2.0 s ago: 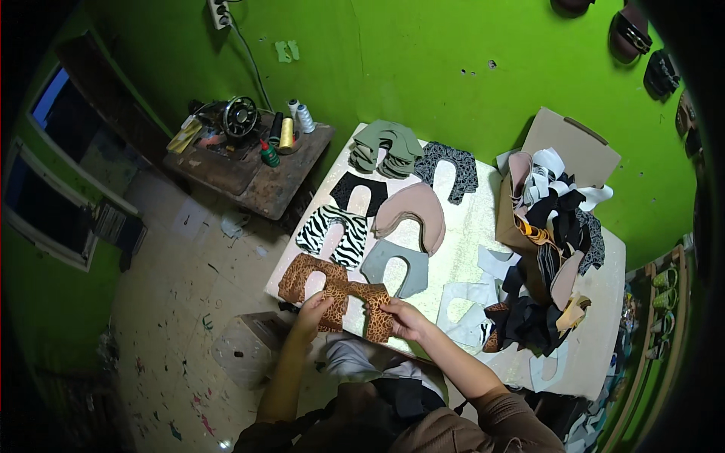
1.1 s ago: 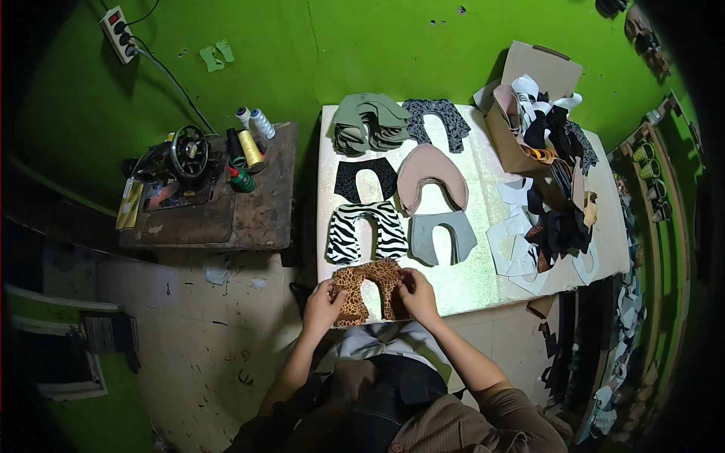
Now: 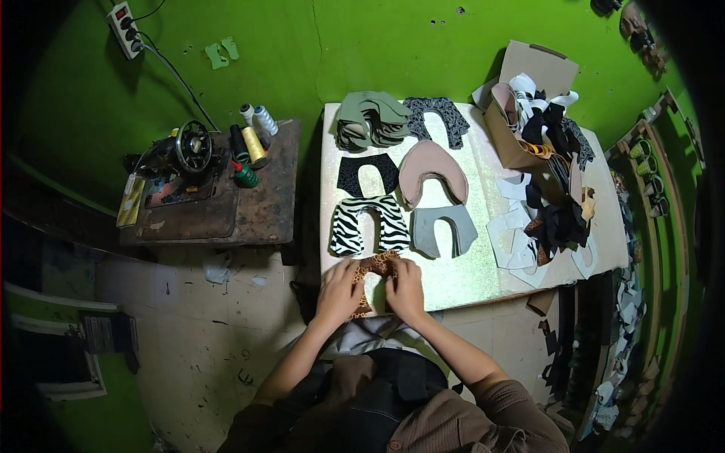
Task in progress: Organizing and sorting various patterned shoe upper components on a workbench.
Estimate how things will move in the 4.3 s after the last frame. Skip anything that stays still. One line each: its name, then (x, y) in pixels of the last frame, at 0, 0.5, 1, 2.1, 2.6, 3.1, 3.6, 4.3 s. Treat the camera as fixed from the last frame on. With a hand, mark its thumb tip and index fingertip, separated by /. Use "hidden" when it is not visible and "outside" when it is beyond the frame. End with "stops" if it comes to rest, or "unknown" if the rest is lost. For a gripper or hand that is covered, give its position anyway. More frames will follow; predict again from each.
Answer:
left hand: (360, 280)/(349, 259) (375, 288)/(376, 261) (372, 269)/(375, 253) (366, 283)/(368, 260) (448, 262)/(450, 248) (518, 242)/(518, 230) (530, 231)/(527, 222) (530, 214)/(529, 216)
right hand: (387, 279)/(390, 260) (394, 279)/(402, 260) (385, 275)/(400, 253) (377, 286)/(378, 261) (456, 262)/(454, 257) (530, 244)/(533, 216) (550, 227)/(549, 222) (549, 236)/(548, 224)

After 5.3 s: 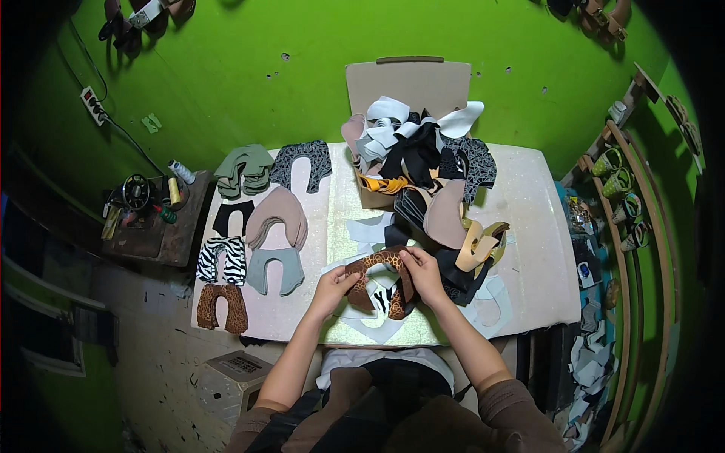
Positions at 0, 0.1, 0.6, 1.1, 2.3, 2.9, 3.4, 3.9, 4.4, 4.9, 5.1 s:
leopard-print shoe upper: (381, 263) (372, 263) (278, 291) (231, 305) (226, 291) (223, 297) stops
leopard-print shoe upper: (396, 306) (396, 306) (396, 306) (396, 306) (396, 306) (396, 306) (396, 306) (403, 280) (385, 290) (379, 297) (378, 295)
left hand: (357, 274)/(362, 272) (346, 274)/(350, 274) (256, 288)/(261, 288) (220, 305)/(220, 303) (234, 310)/(232, 293) (286, 309)/(291, 296) (375, 309)/(382, 292) (390, 297)/(388, 273) (376, 297)/(375, 292) (381, 307)/(370, 282) (371, 301)/(368, 286)
right hand: (400, 253)/(396, 253) (394, 254)/(388, 255) (302, 292)/(304, 290) (250, 302)/(256, 302) (238, 313)/(235, 292) (313, 315)/(309, 302) (407, 311)/(402, 295) (415, 267)/(400, 259) (399, 284)/(391, 274) (386, 290)/(386, 293) (383, 289)/(381, 285)

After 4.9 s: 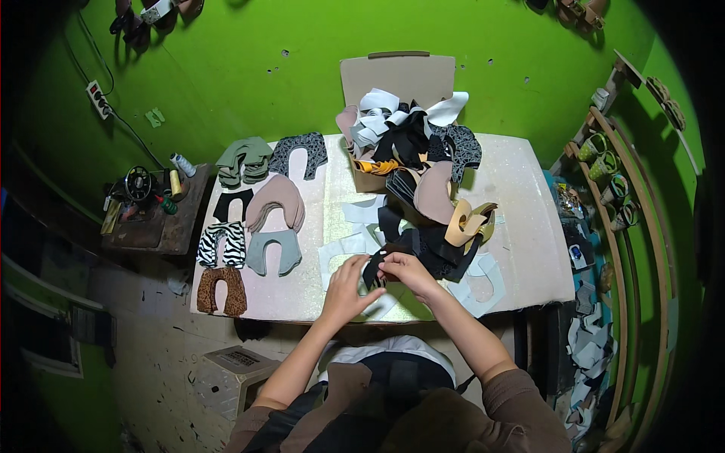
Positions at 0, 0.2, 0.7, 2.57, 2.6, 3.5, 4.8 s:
leopard-print shoe upper: (374, 270) (372, 267) (350, 255) (220, 273) (222, 273) (220, 280) (220, 280)
left hand: (375, 281)/(364, 256) (366, 276)/(363, 262) (330, 257)/(339, 259) (230, 297)/(229, 280) (231, 298)/(230, 280) (299, 275)/(301, 262) (357, 226)/(352, 221)
right hand: (380, 265)/(381, 268) (377, 262)/(376, 260) (361, 261)/(366, 262) (226, 293)/(223, 274) (228, 295)/(226, 275) (309, 283)/(302, 269) (398, 240)/(396, 230)

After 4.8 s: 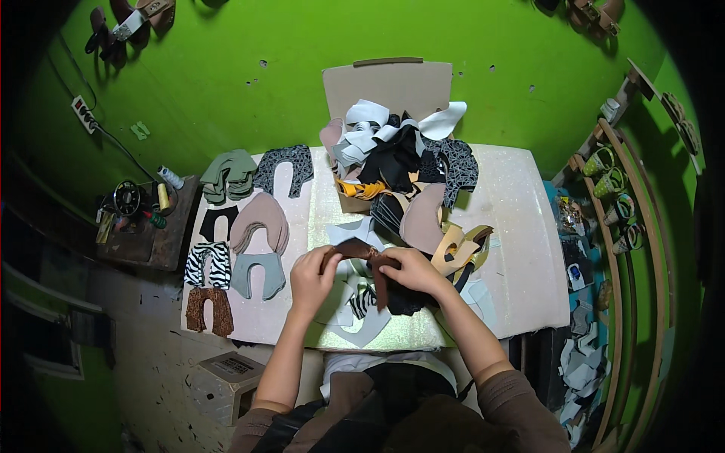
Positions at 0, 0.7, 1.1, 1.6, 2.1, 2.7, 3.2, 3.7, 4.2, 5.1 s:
leopard-print shoe upper: (360, 253) (352, 273) (345, 274) (308, 263) (228, 282) (205, 299) (207, 298) (201, 292) (205, 295) (205, 299)
left hand: (338, 258)/(332, 252) (335, 272)/(336, 265) (340, 275)/(344, 273) (295, 267)/(302, 267) (228, 294)/(234, 294) (201, 302)/(202, 306) (203, 299)/(204, 301) (219, 311)/(216, 293) (217, 308)/(216, 292) (359, 282)/(359, 256)
right hand: (382, 270)/(380, 259) (359, 276)/(356, 253) (357, 281)/(355, 268) (333, 265)/(331, 265) (259, 283)/(259, 284) (237, 305)/(240, 303) (238, 304)/(243, 298) (219, 316)/(217, 296) (224, 315)/(222, 297) (381, 258)/(380, 239)

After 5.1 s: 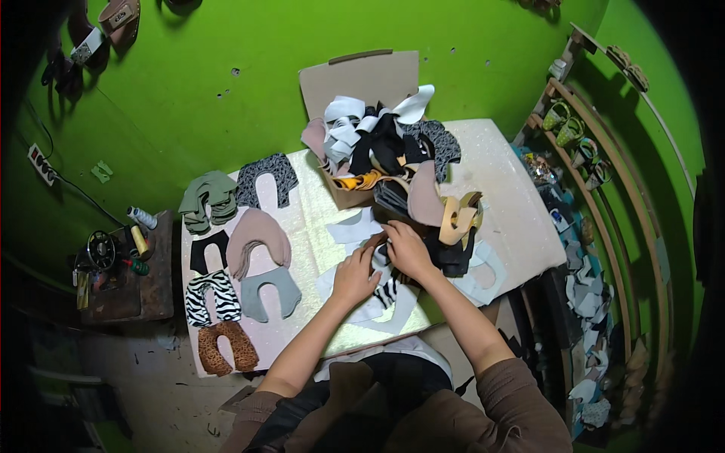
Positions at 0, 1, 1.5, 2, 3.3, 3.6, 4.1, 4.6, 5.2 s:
leopard-print shoe upper: (379, 240) (357, 277) (349, 278) (325, 268) (228, 328) stops
left hand: (374, 273)/(368, 248) (355, 291)/(345, 280) (338, 282)/(334, 284) (304, 287)/(313, 279) (224, 328)/(235, 321) (214, 334)/(224, 332) (218, 340)/(218, 335) (218, 340)/(212, 327) (235, 346)/(221, 326)
right hand: (391, 244)/(385, 226) (368, 280)/(358, 269) (368, 279)/(369, 272) (356, 273)/(334, 261) (236, 331)/(240, 319) (242, 334)/(245, 330) (245, 327)/(244, 319) (243, 333)/(232, 318) (245, 346)/(236, 329)

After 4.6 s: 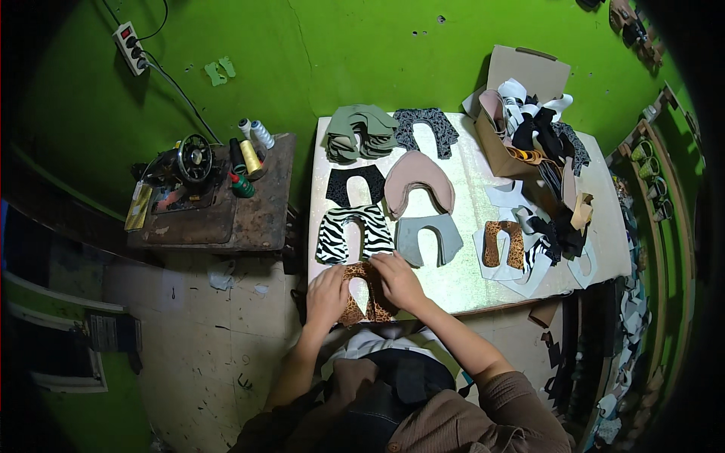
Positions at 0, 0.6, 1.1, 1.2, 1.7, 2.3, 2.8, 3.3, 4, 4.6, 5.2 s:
leopard-print shoe upper: (503, 232) (503, 232) (513, 227) (505, 229) (504, 228) (484, 256) (380, 288) (356, 277) (361, 269) (376, 278) (376, 278)
left hand: (345, 283)/(340, 267) (357, 293)/(347, 268) (457, 254)/(459, 234) (474, 247)/(476, 226) (491, 252)/(487, 229) (467, 271)/(461, 258) (352, 290)/(348, 288) (333, 277)/(331, 269) (359, 293)/(354, 271) (502, 263)/(499, 257) (529, 216)/(524, 205)
right hand: (382, 277)/(374, 259) (373, 294)/(367, 273) (493, 245)/(494, 228) (500, 242)/(501, 223) (500, 244)/(495, 229) (484, 263)/(471, 256) (397, 284)/(388, 274) (378, 274)/(373, 265) (367, 296)/(363, 271) (507, 264)/(505, 258) (549, 206)/(552, 185)

